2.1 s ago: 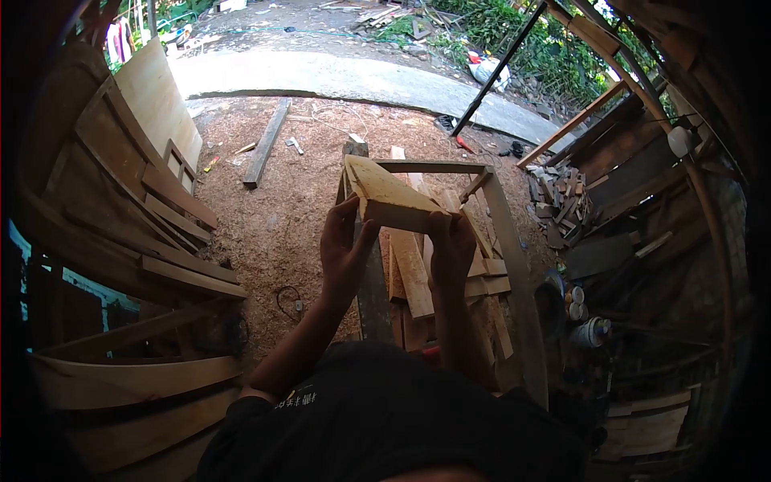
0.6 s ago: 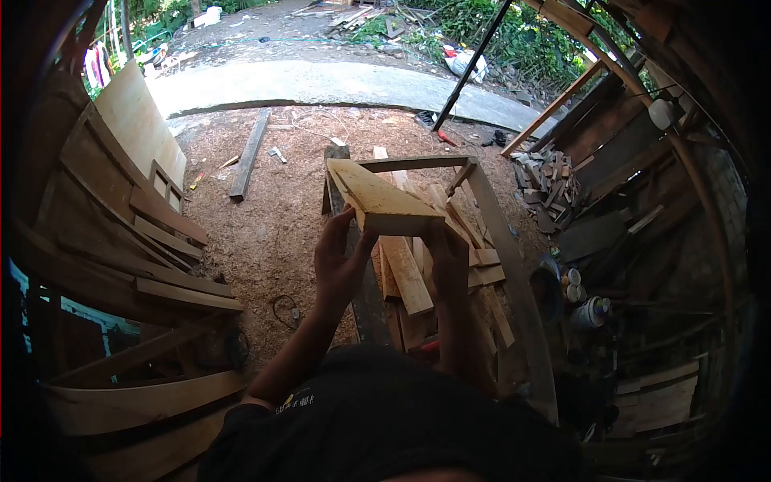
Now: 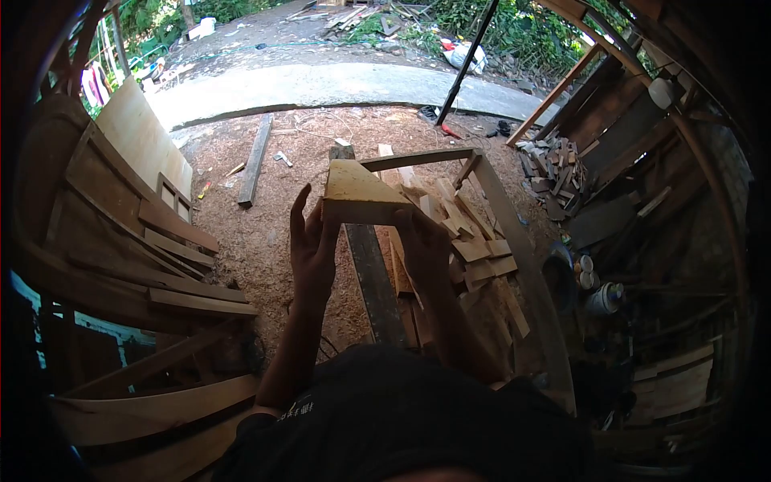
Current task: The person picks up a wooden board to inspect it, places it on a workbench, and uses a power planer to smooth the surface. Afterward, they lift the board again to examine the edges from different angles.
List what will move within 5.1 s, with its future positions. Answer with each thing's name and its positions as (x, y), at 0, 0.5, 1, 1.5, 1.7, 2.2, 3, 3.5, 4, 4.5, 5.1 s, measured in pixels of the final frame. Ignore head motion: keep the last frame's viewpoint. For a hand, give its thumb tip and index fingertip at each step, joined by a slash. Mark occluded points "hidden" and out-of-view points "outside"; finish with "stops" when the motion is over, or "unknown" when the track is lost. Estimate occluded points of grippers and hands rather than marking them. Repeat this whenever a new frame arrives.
long light wooden board: (358, 193) (341, 193) (339, 194) (344, 193) (346, 191) (357, 194) (397, 221) (406, 257) (395, 263) (386, 274) (386, 270)
left hand: (332, 217)/(322, 192) (309, 227)/(302, 204) (309, 234)/(303, 213) (314, 229)/(311, 207) (321, 227)/(313, 206) (335, 230)/(324, 208) (414, 331)/(406, 286) (398, 364)/(393, 345) (391, 359)/(383, 354) (385, 358)/(380, 355) (393, 358)/(387, 355)
right hand: (399, 212)/(394, 202) (378, 211)/(384, 189) (370, 212)/(379, 190) (379, 204)/(387, 184) (383, 202)/(392, 180) (393, 211)/(399, 193) (457, 322)/(455, 316) (425, 353)/(426, 346) (450, 328)/(452, 331) (458, 324)/(457, 328) (459, 354)/(459, 351)

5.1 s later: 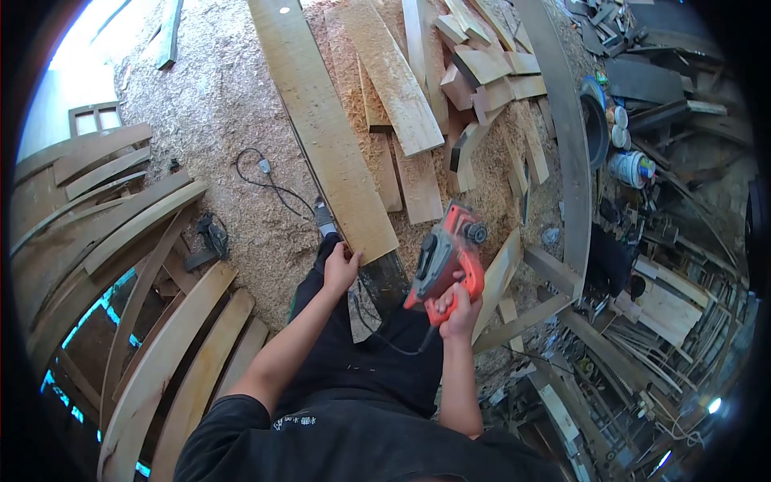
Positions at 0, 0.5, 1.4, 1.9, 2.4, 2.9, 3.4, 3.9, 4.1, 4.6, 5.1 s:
long light wooden board: (318, 120) (308, 127) (331, 133) (339, 135) stops
red and grey power planer: (447, 261) (393, 240) (399, 229) (366, 227) (361, 168) (406, 254) (383, 331) (361, 308) (360, 304) (356, 296) (351, 283)
black power cord: (373, 331) (357, 334) (335, 305) (344, 313) (312, 289) (281, 326) (285, 380) (274, 369) (270, 367) (268, 358) (262, 350)
left hand: (358, 254)/(350, 246) (351, 324)/(357, 326) unknown
right hand: (457, 284)/(457, 275) (406, 268)/(409, 248) (411, 261)/(414, 245) (376, 260)/(379, 245) (378, 215)/(380, 183) (415, 283)/(416, 266) (397, 344)/(395, 348) (375, 321)/(372, 325) (373, 318)/(370, 323) (370, 310)/(365, 316) (364, 298)/(360, 305)

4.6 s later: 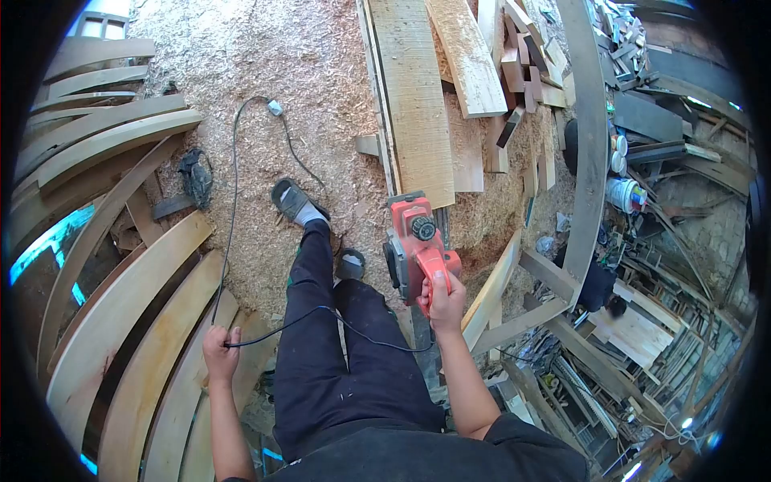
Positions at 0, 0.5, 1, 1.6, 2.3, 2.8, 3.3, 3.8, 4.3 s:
red and grey power planer: (419, 251) (417, 232) (415, 206) (407, 164) (396, 107) (389, 61) (386, 22) outside outside
black power cord: (265, 336) (261, 323) (252, 304) (230, 253) (201, 219) (187, 160) (198, 60) outside outside
left hand: (237, 330)/(225, 345) (232, 314)/(221, 329) (227, 294)/(215, 310) (206, 255)/(190, 272) (184, 220)/(166, 239) (177, 165)/(156, 183) (190, 79)/(162, 97) (206, 0)/(178, 10) outside
right hand: (437, 271)/(425, 280) (437, 252)/(425, 264) (436, 226)/(424, 239) (432, 183)/(420, 198) (423, 120)/(411, 140) (414, 68)/(403, 91) (405, 30)/(393, 50) outside/(389, 12) outside

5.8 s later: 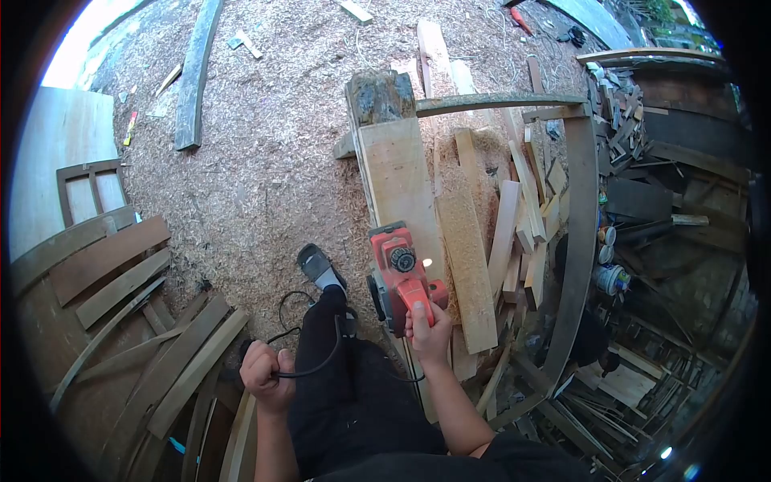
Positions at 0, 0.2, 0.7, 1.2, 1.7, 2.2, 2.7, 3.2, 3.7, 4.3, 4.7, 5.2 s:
red and grey power planer: (402, 277) (400, 259) (390, 225) (386, 194) (379, 160) (372, 99) (388, 97) (450, 301) (495, 417) (515, 447) (500, 460) outside
black power cord: (310, 371) (304, 353) (283, 330) (273, 281) (257, 224) (243, 212) (230, 201) (266, 420) outside outside outside outside
left hand: (284, 350)/(273, 374) (280, 329)/(267, 353) (258, 309)/(246, 335) (248, 253)/(232, 282) (232, 198)/(214, 227) unknown
right hand: (418, 302)/(408, 315) (415, 286)/(405, 301) (407, 248)/(397, 266) (400, 218)/(391, 238) (396, 184)/(385, 201) (392, 113)/(377, 130) (422, 104)/(404, 119) (495, 297)/(472, 307) (536, 400)/(513, 409) (544, 436)/(529, 440) (522, 451)/(509, 454) (486, 479)/(477, 480)

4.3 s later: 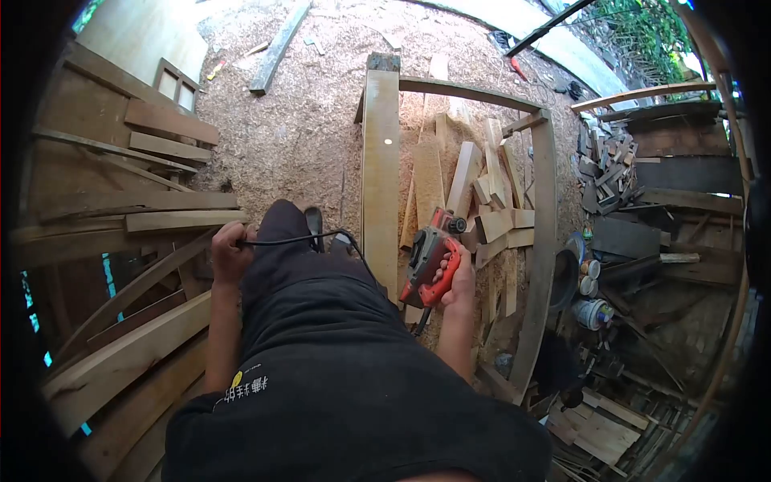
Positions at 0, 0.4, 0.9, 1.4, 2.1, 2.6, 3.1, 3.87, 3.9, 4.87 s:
red and grey power planer: (434, 259) (426, 327) (392, 403) (387, 398) (390, 371) (393, 356) (395, 349) (397, 338) (396, 338) (399, 307)
black power cord: (289, 241) (286, 312) (283, 421) (300, 431) (317, 433) (346, 411) (356, 397) (351, 375) (351, 374) (350, 313)
left hand: (252, 228)/(238, 242) (251, 297)/(235, 312) (264, 406)/(252, 415) (278, 414)/(266, 424) (310, 415)/(294, 422) (344, 392)/(326, 400) (356, 377)/(338, 384) (351, 353)/(334, 359) (351, 352)/(334, 357) (352, 288)/(332, 289)
right hand: (463, 245)/(449, 255) (451, 312)/(437, 318) (412, 394)/(402, 398) (402, 391)/(393, 398) (398, 371)/(391, 380) (402, 361)/(395, 369) (405, 354)/(402, 360) (405, 345)/(402, 351) (404, 344)/(402, 350) (405, 315)/(404, 322)

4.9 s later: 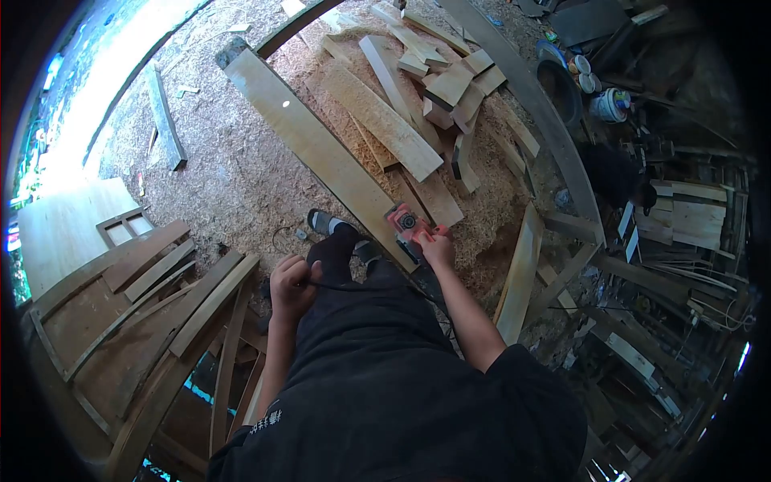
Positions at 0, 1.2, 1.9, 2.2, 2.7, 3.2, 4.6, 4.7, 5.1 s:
red and grey power planer: (411, 230) (380, 198) (358, 171) (348, 164) (326, 134) (295, 101) (268, 79) (265, 74) (256, 64)
black power cord: (335, 288) (269, 224) (241, 192) (228, 180) (209, 142) (188, 102) (163, 73) (162, 70) (158, 67)
left hand: (319, 265)/(300, 281) (256, 205)/(237, 215) (227, 173)/(210, 185) (217, 161)/(199, 171) (202, 127)/(185, 136) (185, 90)/(169, 99) (163, 63)/(150, 70) (162, 61)/(149, 68) (160, 58)/(146, 65)
right hand: (421, 233)/(427, 239) (391, 198)/(400, 209) (368, 172)/(378, 183) (358, 164)/(369, 177) (336, 133)/(348, 145) (304, 98)/(317, 109) (274, 73)/(289, 80) (271, 69)/(284, 78) (263, 61)/(271, 74)

